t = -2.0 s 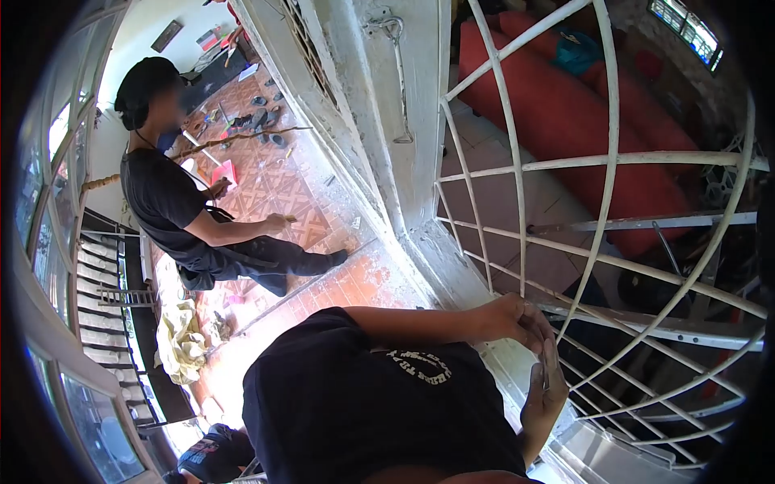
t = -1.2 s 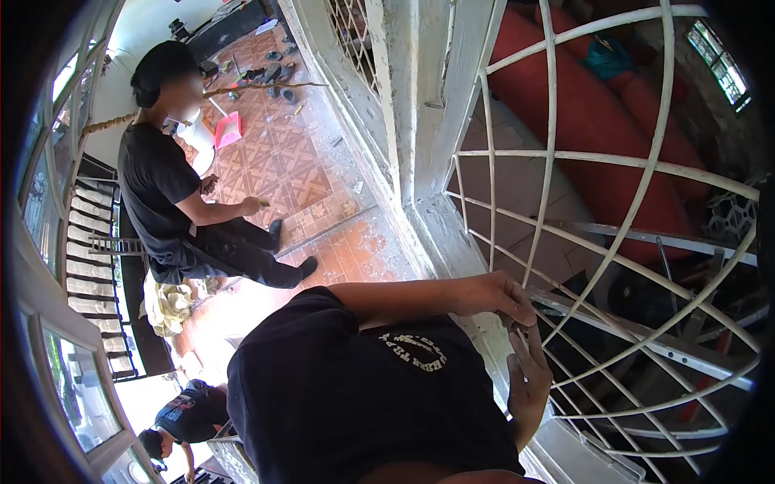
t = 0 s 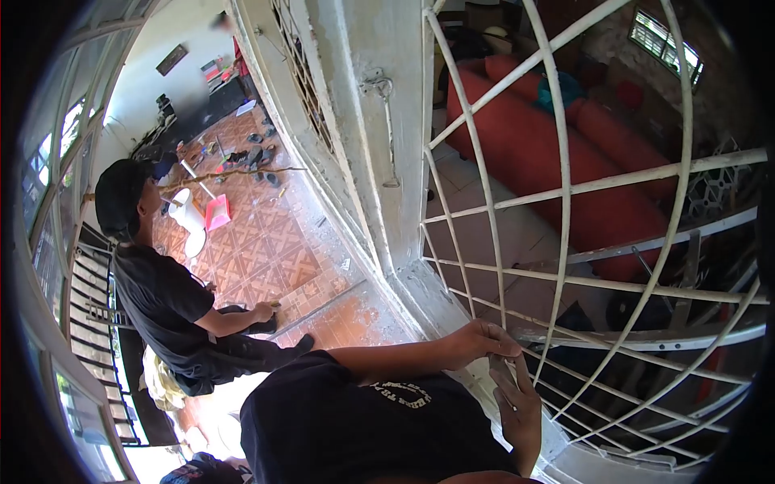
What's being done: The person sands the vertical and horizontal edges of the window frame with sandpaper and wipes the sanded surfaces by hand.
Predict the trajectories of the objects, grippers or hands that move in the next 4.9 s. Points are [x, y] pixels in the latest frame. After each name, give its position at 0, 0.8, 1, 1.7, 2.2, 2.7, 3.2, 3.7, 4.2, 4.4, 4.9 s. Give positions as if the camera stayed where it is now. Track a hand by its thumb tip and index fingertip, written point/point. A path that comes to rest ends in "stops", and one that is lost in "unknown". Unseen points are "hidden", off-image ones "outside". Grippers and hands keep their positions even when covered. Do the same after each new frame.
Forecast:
folded gray-brown sandpaper: [503, 370] [521, 369] [546, 395] [589, 469] hidden hidden hidden hidden hidden hidden hidden
left hand: [515, 350]/[517, 353] [523, 348]/[526, 363] [526, 383]/[537, 375] [544, 434]/[551, 429] [507, 414]/[506, 411] [525, 410]/[523, 407] [524, 412]/[522, 410] stops
right hand: [499, 393]/[494, 373] [523, 405]/[530, 372] [540, 417]/[551, 394] [568, 481]/[587, 465] unknown

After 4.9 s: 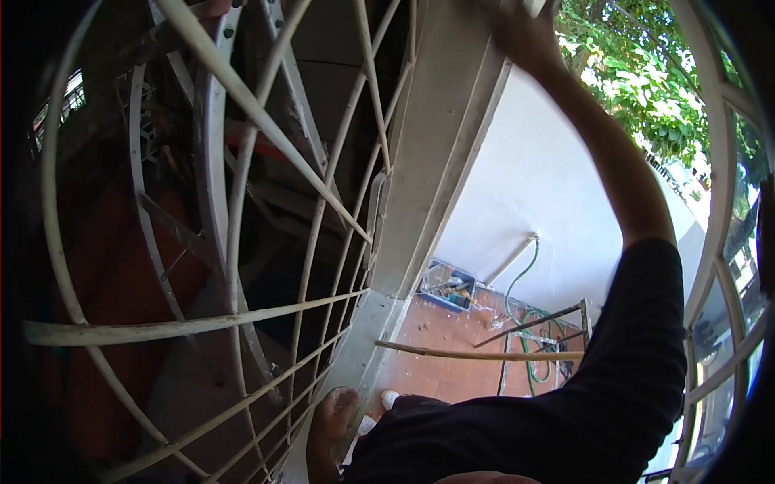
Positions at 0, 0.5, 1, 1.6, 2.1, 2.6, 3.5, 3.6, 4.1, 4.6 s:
folded gray-brown sandpaper: [483, 7] [475, 51] [360, 349] [340, 455] [354, 477] outside outside outside [328, 479] [334, 469]
left hand: [356, 397]/[352, 393] [351, 401]/[346, 396] [376, 396]/[360, 374] [337, 460]/[325, 446] outside/[363, 477] outside outside outside outside [333, 472]/[314, 467]
right hand: [507, 21]/outside [490, 74]/[465, 41] [368, 341]/[357, 347] [348, 446]/[343, 446] [350, 465]/[349, 461] [363, 447]/[358, 443] [330, 482]/outside [331, 483]/outside [331, 453]/[334, 451] [320, 462]/[322, 475]

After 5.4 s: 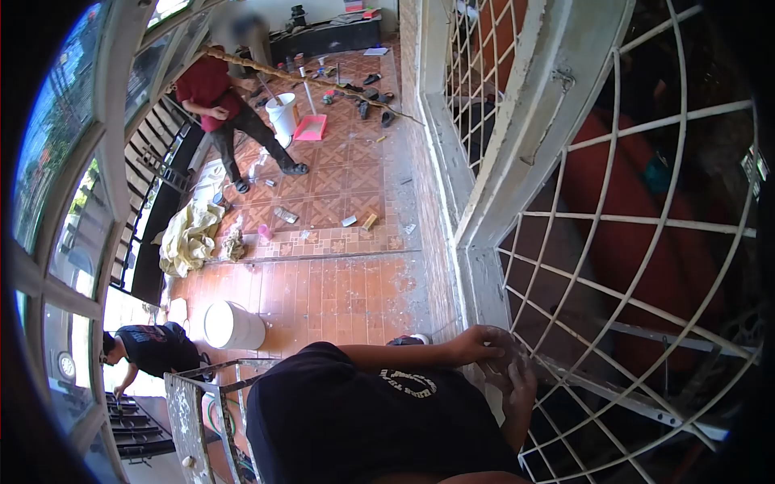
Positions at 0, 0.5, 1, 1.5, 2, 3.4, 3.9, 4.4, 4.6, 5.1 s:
folded gray-brown sandpaper: [504, 358] [500, 358] [497, 356] [491, 361] [485, 361] [498, 378] [473, 353] [489, 330] [490, 324] [490, 342]
left hand: [501, 353]/[510, 344] [494, 358]/[507, 348] [487, 351]/[500, 340] [482, 355]/[496, 345] [478, 356]/[491, 348] [497, 373]/[514, 374] [471, 346]/[480, 339] [470, 344]/[494, 334] [477, 344]/[499, 331] [478, 344]/[494, 351]
right hand: [514, 365]/[517, 348] [513, 368]/[513, 354] [507, 368]/[510, 353] [502, 373]/[505, 360] [495, 363]/[495, 348] [510, 382]/[510, 375] [473, 368]/[466, 368] [485, 343]/[490, 347] [456, 364]/[466, 370] [376, 429]/[376, 430]

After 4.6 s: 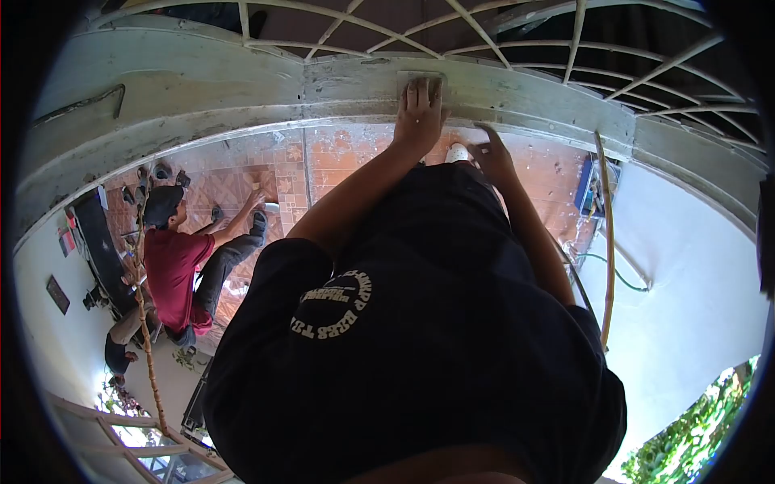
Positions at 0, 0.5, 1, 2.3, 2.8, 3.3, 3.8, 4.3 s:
folded gray-brown sandpaper: [420, 88] [447, 91] [421, 92] [398, 75] [419, 83] [426, 88] [415, 96] [462, 102]
left hand: [447, 113]/[435, 79] [446, 108]/[463, 90] [419, 109]/[436, 92] [402, 92]/[412, 74] [407, 97]/[422, 83] [421, 100]/[430, 84] [410, 108]/[422, 90] [463, 112]/[473, 96]
right hand: [468, 146]/[477, 129] [514, 224]/[514, 222] [515, 213]/[514, 214] [491, 210]/[492, 211] [509, 219]/[509, 217] [524, 197]/[520, 199] [534, 191]/[531, 192] [524, 195]/[523, 195]

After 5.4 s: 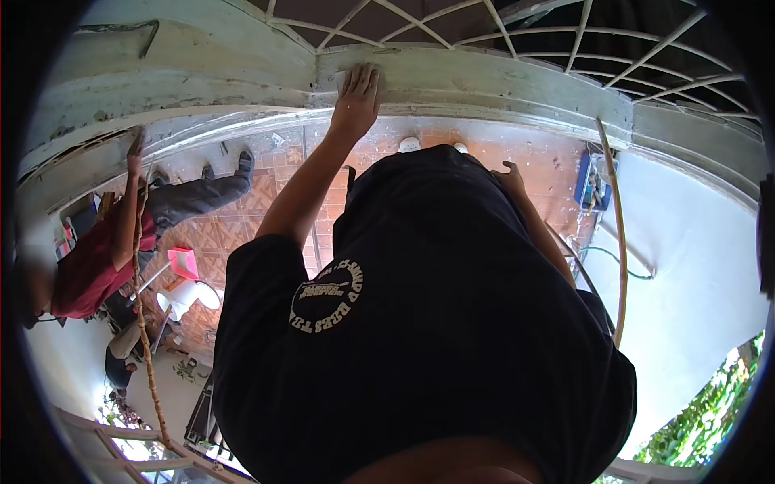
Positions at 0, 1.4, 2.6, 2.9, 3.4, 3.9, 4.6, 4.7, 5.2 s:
folded gray-brown sandpaper: [360, 81] [382, 98] [433, 101] [504, 108] [446, 102] [417, 106] [339, 108] [337, 108] [351, 110]
left hand: [380, 92]/[377, 70] [389, 111]/[395, 90] [435, 116]/[443, 96] [510, 120]/[511, 100] [440, 121]/[454, 104] [423, 118]/[423, 96] [353, 116]/[344, 98] [341, 122]/[336, 102] [353, 123]/[361, 100]
right hand: [491, 173]/[506, 163] [494, 198]/[503, 190] [533, 221]/[531, 221] [535, 224]/[533, 224] [532, 220]/[530, 220] [532, 203]/[529, 200] [490, 196]/[490, 199] [484, 190]/[485, 192] [469, 182]/[472, 182]

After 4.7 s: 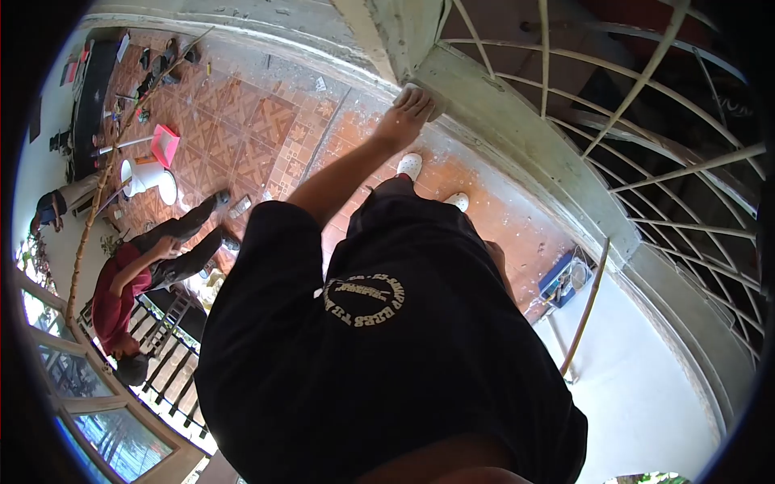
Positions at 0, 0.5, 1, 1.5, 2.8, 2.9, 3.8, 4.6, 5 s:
folded gray-brown sandpaper: [421, 100] [431, 110] [417, 95] [430, 102] [504, 205] [528, 220] [572, 216] [565, 201] [502, 157]
left hand: [416, 114]/[424, 96] [425, 121]/[446, 108] [415, 113]/[432, 102] [428, 118]/[444, 102] [507, 203]/[505, 195] [529, 219]/[526, 210] [438, 130]/[437, 95] [309, 197]/[306, 202] [343, 162]/[340, 162]
right hand: [484, 241]/[483, 243] [479, 228]/[479, 229] [493, 238]/[489, 239] [502, 267]/[500, 266] [526, 254]/[521, 250] [538, 242]/[526, 232] [571, 217]/[575, 212] [559, 196]/[569, 189] [489, 164]/[487, 145]

